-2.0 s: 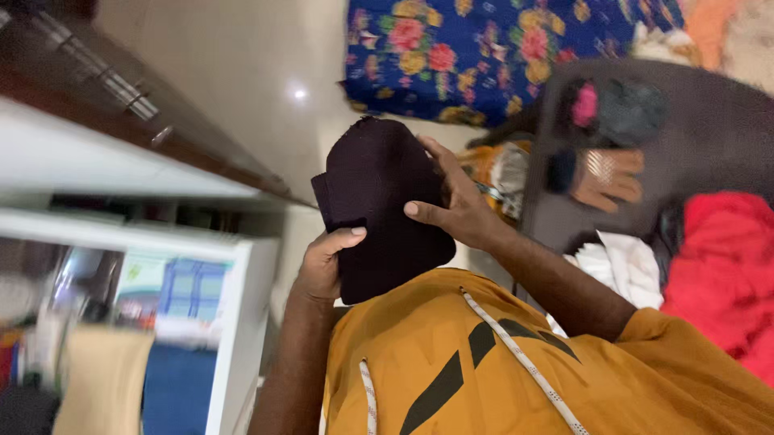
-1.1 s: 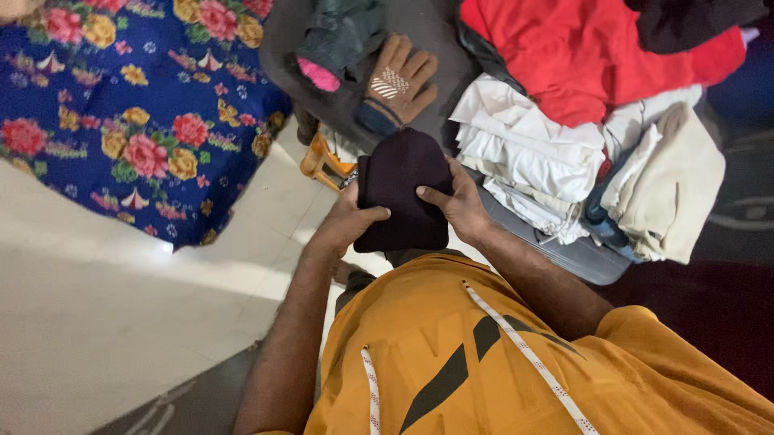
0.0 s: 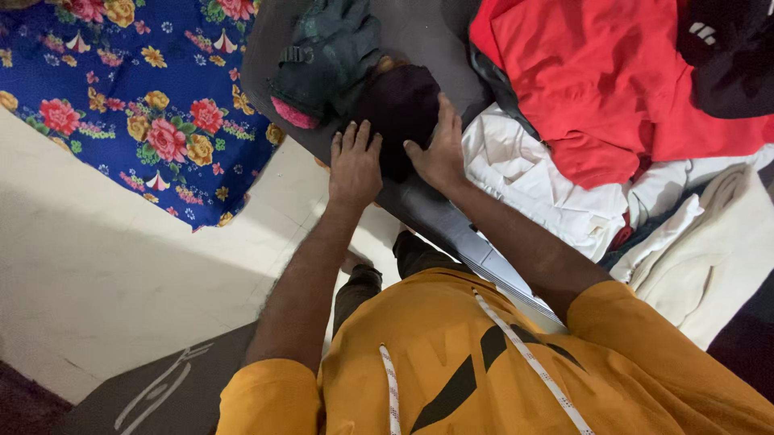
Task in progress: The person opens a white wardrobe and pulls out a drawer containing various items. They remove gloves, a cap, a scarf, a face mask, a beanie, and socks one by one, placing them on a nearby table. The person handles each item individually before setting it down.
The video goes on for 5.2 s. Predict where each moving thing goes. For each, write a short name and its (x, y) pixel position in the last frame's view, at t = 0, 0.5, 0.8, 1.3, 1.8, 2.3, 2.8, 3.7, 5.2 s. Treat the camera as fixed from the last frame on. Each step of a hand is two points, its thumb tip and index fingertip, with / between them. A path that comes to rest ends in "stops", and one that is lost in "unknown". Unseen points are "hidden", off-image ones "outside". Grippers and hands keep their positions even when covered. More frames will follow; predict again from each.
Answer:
dark purple beanie: (397, 115) (377, 123) stops
left hand: (371, 158)/(376, 132) (362, 217)/(354, 177) (339, 320)/(311, 287) outside outside outside outside outside outside
right hand: (407, 144)/(444, 94) (386, 173)/(388, 126) (336, 283)/(312, 246) outside outside outside outside outside outside

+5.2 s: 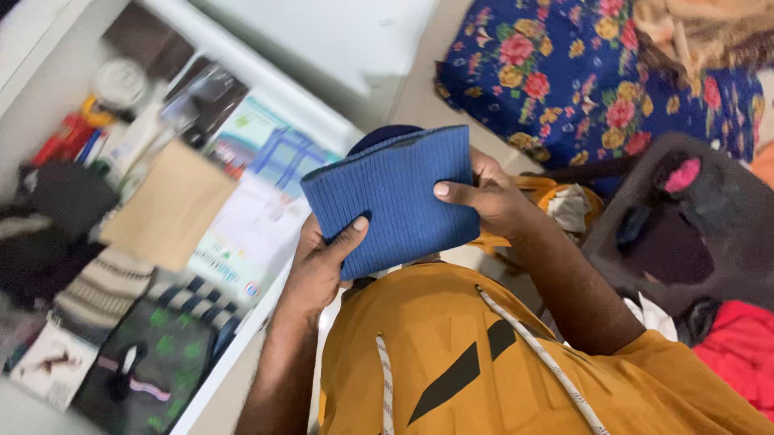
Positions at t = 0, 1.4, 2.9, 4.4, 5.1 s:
blue ribbed knit cap: (393, 199) (668, 228) (684, 251) stops
left hand: (361, 223)/(364, 205) (667, 205)/(653, 203) (641, 244)/(659, 222) (224, 337)/(190, 314) (182, 397)/(141, 404)
right hand: (439, 188)/(423, 159) (703, 243)/(713, 239) (678, 234)/(709, 222) (229, 314)/(206, 285) (166, 371)/(148, 315)

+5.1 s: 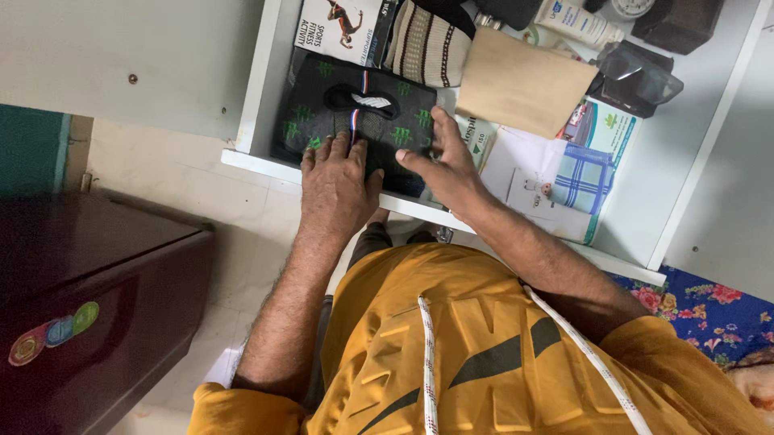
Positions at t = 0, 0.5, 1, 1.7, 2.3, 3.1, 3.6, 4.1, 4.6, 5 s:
black face mask with green logos: (357, 124) (348, 120) (437, 109) (615, 230) outside outside outside outside outside outside
left hand: (377, 176)/(358, 139) (362, 162)/(344, 122) (352, 111)/(348, 95) (591, 189)/(607, 165) outside outside outside outside outside outside
right hand: (403, 156)/(432, 108) (381, 137)/(383, 118) (444, 131)/(438, 98) (665, 302)/(668, 280) outside outside outside outside outside outside

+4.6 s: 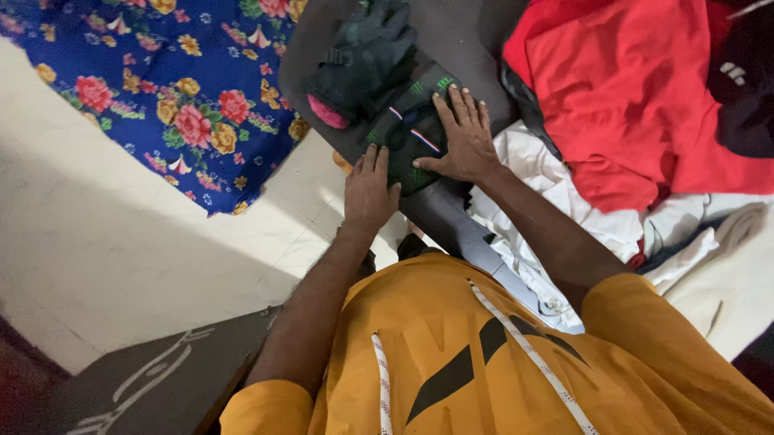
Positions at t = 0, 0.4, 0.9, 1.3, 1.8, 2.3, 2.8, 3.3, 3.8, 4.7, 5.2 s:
left hand: (397, 188)/(382, 147) (373, 270)/(355, 238) (334, 394)/(302, 371) outside outside outside outside outside outside outside outside
right hand: (414, 166)/(439, 94) (388, 222)/(392, 161) (332, 350)/(294, 319) outside outside outside outside outside outside outside outside

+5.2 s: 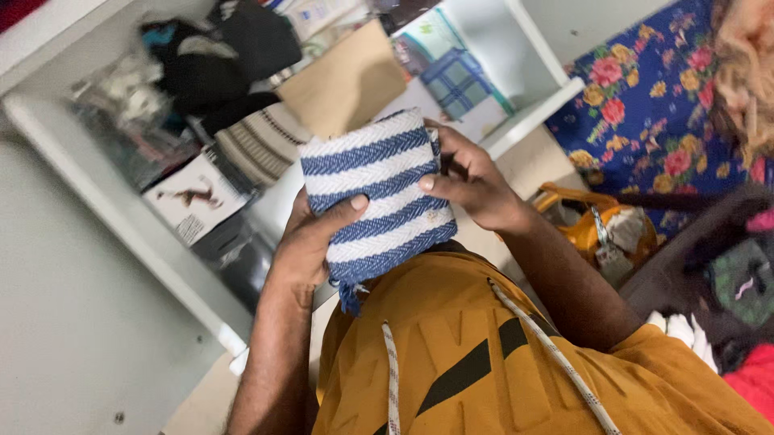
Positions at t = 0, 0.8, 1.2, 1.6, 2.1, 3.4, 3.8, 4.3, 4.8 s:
blue and white striped scarf: (377, 197) (667, 178) (726, 191) (748, 219) (731, 314) (720, 335) (746, 339) (727, 329) (727, 329)
left hand: (362, 201)/(357, 166) (702, 176)/(684, 147) outside/(755, 169) outside/(773, 198) (770, 298)/(721, 288) (723, 342)/(729, 328) (738, 318)/(740, 304) (694, 221)/(689, 190) (645, 145)/(635, 107)
right hand: (420, 187)/(405, 126) (743, 197)/(753, 145) outside outside outside (742, 335)/(747, 336) (764, 326)/outside (697, 205)/(713, 184) (637, 133)/(638, 90)

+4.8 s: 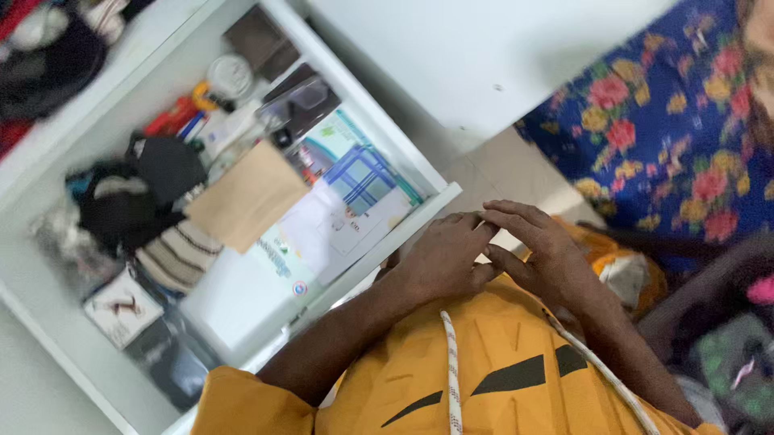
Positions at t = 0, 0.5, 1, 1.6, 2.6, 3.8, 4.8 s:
blue plaid handkerchief: (360, 179) (360, 179) (360, 179) (356, 178) (355, 178) (503, 267) (729, 404)
left hand: (496, 269)/(493, 225) (440, 285)/(414, 247) (321, 294)/(299, 262) (292, 291)/(280, 256) (308, 230)/(315, 216) (516, 297)/(516, 266) (740, 396)/(770, 375)
right hand: (488, 256)/(484, 214) (449, 263)/(426, 232) (367, 229)/(335, 199) (360, 210)/(326, 182) (357, 210)/(352, 199) (533, 293)/(557, 253) (752, 434)/(772, 434)

